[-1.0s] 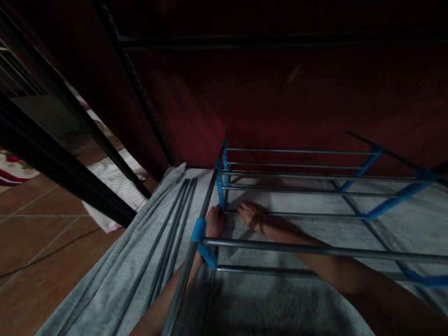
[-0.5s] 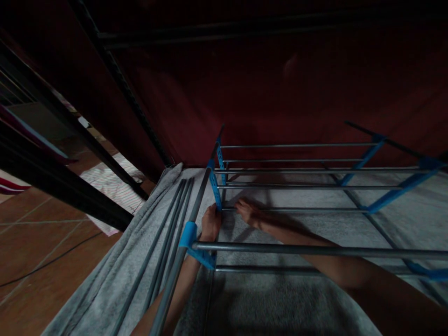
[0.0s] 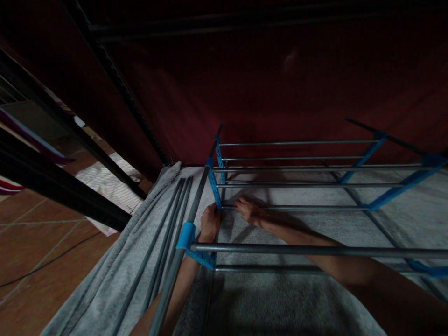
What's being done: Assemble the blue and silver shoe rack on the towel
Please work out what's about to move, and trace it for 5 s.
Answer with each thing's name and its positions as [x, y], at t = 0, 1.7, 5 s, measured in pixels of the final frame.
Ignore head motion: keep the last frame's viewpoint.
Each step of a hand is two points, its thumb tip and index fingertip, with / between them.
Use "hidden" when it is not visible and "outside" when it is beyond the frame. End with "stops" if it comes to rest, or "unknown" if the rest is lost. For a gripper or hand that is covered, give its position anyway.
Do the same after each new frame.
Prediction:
blue and silver shoe rack: [298, 205] [301, 221] [289, 220]
left hand: [218, 212]/[222, 208] [211, 263]/[216, 254] [228, 266]/[222, 253]
right hand: [238, 209]/[236, 211] [240, 274]/[235, 274] [237, 273]/[240, 271]

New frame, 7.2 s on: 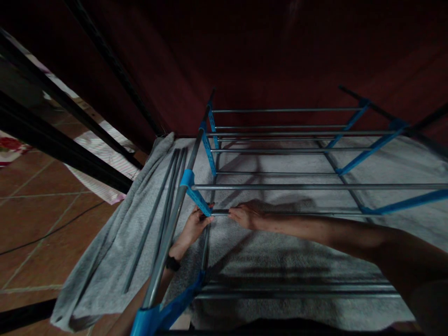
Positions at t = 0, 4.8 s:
blue and silver shoe rack: [286, 187] [271, 179]
left hand: [214, 217]/[213, 212] [340, 212]/[346, 210]
right hand: [230, 217]/[233, 220] [369, 215]/[365, 215]

